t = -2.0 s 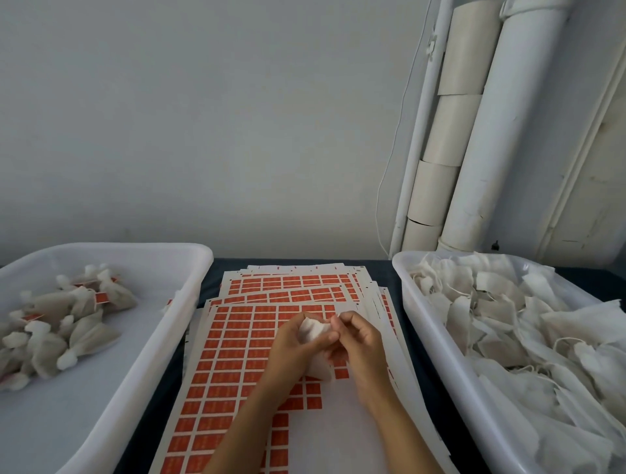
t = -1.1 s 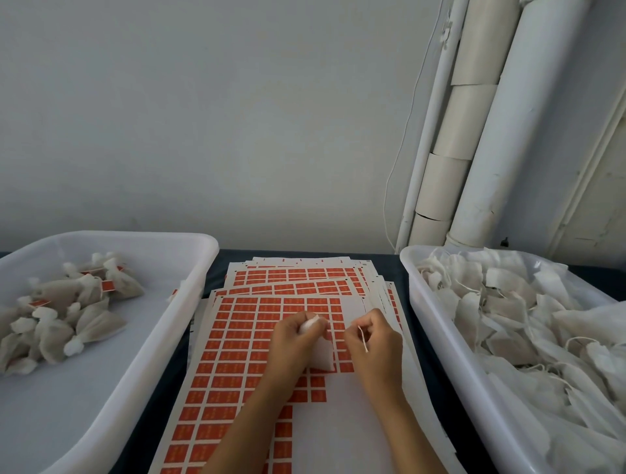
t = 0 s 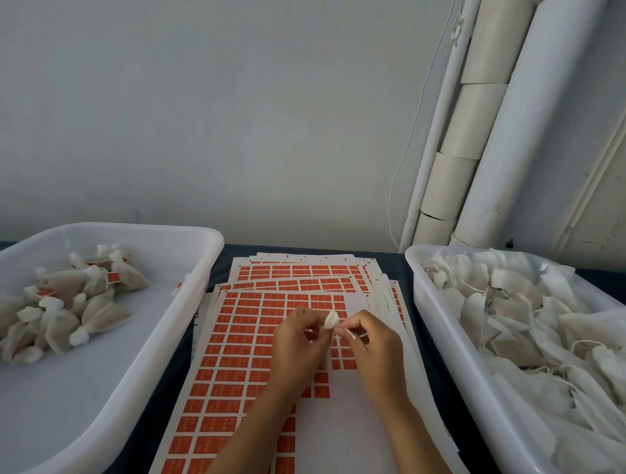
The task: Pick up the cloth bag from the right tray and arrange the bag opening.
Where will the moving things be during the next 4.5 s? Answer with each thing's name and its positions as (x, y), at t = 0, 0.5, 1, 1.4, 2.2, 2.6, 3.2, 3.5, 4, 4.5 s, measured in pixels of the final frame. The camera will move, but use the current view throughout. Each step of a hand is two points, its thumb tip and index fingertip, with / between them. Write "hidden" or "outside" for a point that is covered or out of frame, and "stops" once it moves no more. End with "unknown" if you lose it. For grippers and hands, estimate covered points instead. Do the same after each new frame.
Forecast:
white drawstring cloth bag: (330, 334) (322, 352) (338, 348) (336, 348) (333, 352) (328, 350) (327, 354) (333, 349) (328, 349) (324, 352)
left hand: (335, 321)/(339, 319) (322, 331)/(331, 330) (340, 325)/(344, 321) (339, 325)/(334, 307) (335, 325)/(333, 308) (324, 324)/(329, 316) (329, 327)/(334, 326) (326, 322)/(334, 325) (338, 327)/(337, 332) (335, 320)/(335, 336)
right hand: (333, 330)/(338, 328) (320, 342)/(319, 341) (336, 325)/(340, 326) (339, 321)/(343, 322) (333, 318)/(333, 312) (332, 318)/(331, 306) (332, 329)/(335, 327) (342, 322)/(345, 322) (334, 332)/(340, 324) (343, 326)/(353, 324)

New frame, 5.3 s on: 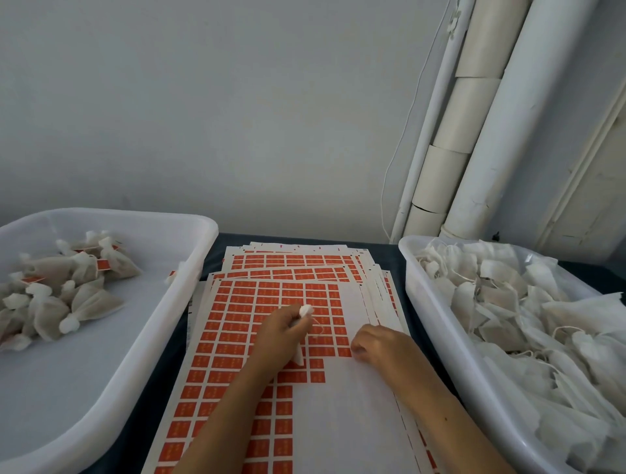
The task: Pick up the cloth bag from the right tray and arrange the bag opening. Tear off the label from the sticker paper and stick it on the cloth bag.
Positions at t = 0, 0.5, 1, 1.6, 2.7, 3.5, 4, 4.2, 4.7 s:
right hand: (343, 352)/(338, 336) (348, 382)/(347, 355) (357, 389)/(351, 360) (357, 380)/(343, 351) (353, 375)/(337, 346) (345, 360)/(330, 337) (339, 351)/(331, 332) (341, 355)/(331, 335) (342, 358)/(332, 339)

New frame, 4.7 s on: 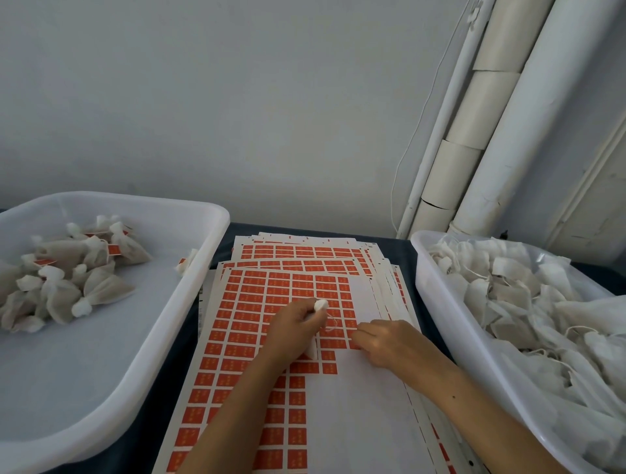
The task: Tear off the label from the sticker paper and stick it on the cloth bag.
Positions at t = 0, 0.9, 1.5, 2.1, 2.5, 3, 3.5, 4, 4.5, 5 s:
white drawstring cloth bag: (313, 338) (307, 343) (308, 344) (309, 345) (309, 344) (308, 344) (294, 332) (302, 336) (311, 346) (315, 352)
red sticker label: (347, 344) (347, 344) (347, 344) (347, 344) (339, 349) (333, 322) (339, 296) (355, 319) (368, 310) (380, 299)
left hand: (325, 301)/(325, 322) (311, 303)/(315, 326) (314, 305)/(316, 326) (315, 305)/(318, 325) (315, 305)/(317, 327) (315, 304)/(320, 317) (296, 290)/(309, 298) (302, 293)/(304, 285) (314, 297)/(329, 295) (333, 313)/(336, 298)
right hand: (353, 350)/(343, 331) (351, 360)/(338, 337) (354, 365)/(337, 338) (358, 389)/(350, 358) (340, 341)/(340, 326) (337, 326)/(344, 327) (342, 303)/(339, 298) (363, 301)/(345, 309) (361, 301)/(365, 296) (371, 293)/(376, 293)

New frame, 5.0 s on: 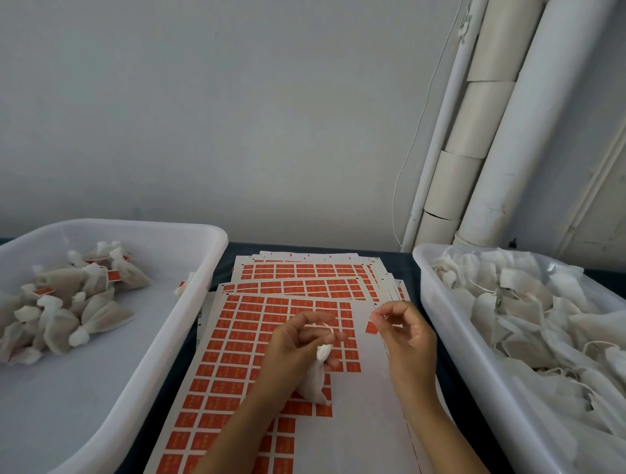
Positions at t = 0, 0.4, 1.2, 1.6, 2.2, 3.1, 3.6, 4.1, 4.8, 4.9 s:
white drawstring cloth bag: (315, 378) (314, 379) (316, 379) (317, 380) (317, 381) (320, 381) (321, 382) (328, 387) stops
red sticker label: (374, 324) (375, 319) (348, 328) (346, 329) (346, 331) (334, 337) (345, 325) (350, 320) (345, 328) (348, 333)
left hand: (333, 335)/(335, 320) (335, 334)/(339, 333) (335, 336)/(339, 315) (340, 339)/(342, 316) (338, 337)/(342, 315) (339, 342)/(347, 320) (342, 343)/(346, 313) (338, 324)/(353, 354) (339, 326)/(347, 344) (342, 329)/(349, 348)
right hand: (372, 313)/(376, 313) (380, 308)/(389, 293) (345, 322)/(345, 323) (342, 324)/(344, 325) (342, 324)/(348, 324) (337, 326)/(340, 318) (338, 328)/(330, 329) (347, 321)/(334, 315) (347, 333)/(349, 320) (349, 332)/(350, 320)

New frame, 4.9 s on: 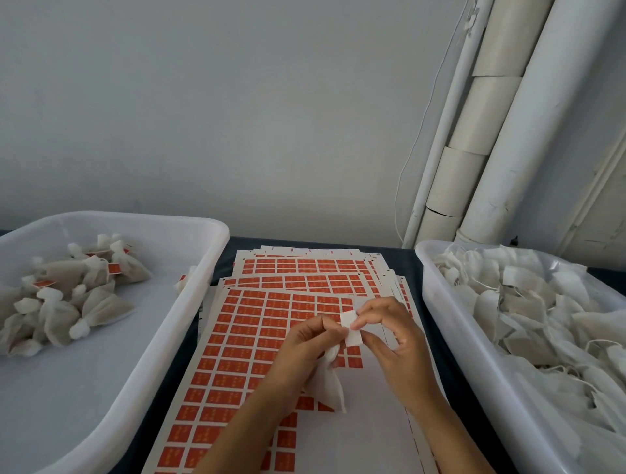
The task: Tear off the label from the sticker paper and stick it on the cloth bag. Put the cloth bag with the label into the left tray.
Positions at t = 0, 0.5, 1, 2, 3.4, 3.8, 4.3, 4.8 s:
white drawstring cloth bag: (326, 382) (325, 384) (328, 384) (330, 388) (327, 384) (325, 379) (311, 367) (198, 227)
left hand: (345, 325)/(352, 343) (341, 321)/(348, 337) (346, 329)/(351, 340) (352, 338)/(354, 345) (343, 331)/(350, 342) (337, 323)/(345, 344) (307, 379)/(307, 368) (186, 244)/(188, 249)
right hand: (352, 328)/(353, 315) (351, 331)/(350, 327) (349, 326)/(354, 330) (347, 329)/(355, 333) (343, 332)/(333, 325) (350, 330)/(337, 330) (312, 385)/(306, 363) (209, 243)/(211, 239)

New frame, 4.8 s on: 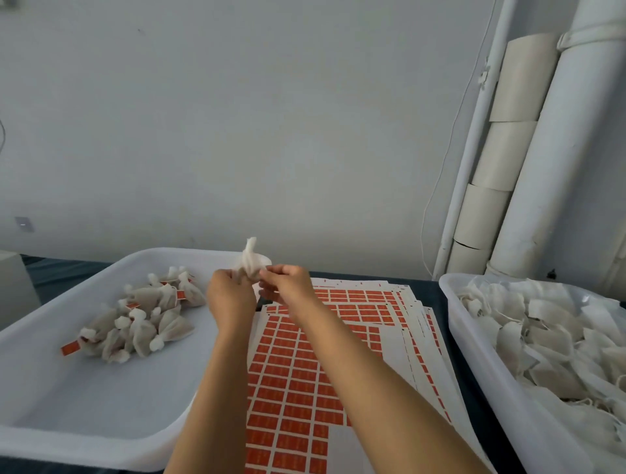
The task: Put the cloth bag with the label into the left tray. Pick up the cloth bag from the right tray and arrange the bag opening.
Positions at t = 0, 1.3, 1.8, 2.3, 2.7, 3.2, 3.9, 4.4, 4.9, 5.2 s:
white drawstring cloth bag: (251, 262) (230, 313) stops
white drawstring cloth bag: hidden (481, 301) (456, 254) (368, 345) (360, 362) (360, 360) (351, 368) (351, 355) (351, 364) (358, 364)
left hand: (240, 275)/(241, 279) (405, 296)/(401, 282) (429, 280)/(411, 261) (374, 322)/(373, 324) (369, 332)/(370, 334) (376, 339)/(374, 348) (359, 326)/(362, 353) (353, 329)/(361, 320) (362, 336)/(366, 342) (350, 337)/(365, 340)
right hand: (259, 274)/(259, 271) (472, 298)/(481, 314) (475, 230)/(474, 241) (371, 312)/(369, 311) (382, 328)/(380, 330) (390, 328)/(389, 331) (385, 337)/(394, 341) (373, 345)/(377, 348) (365, 350)/(369, 356) (364, 349)/(367, 351)

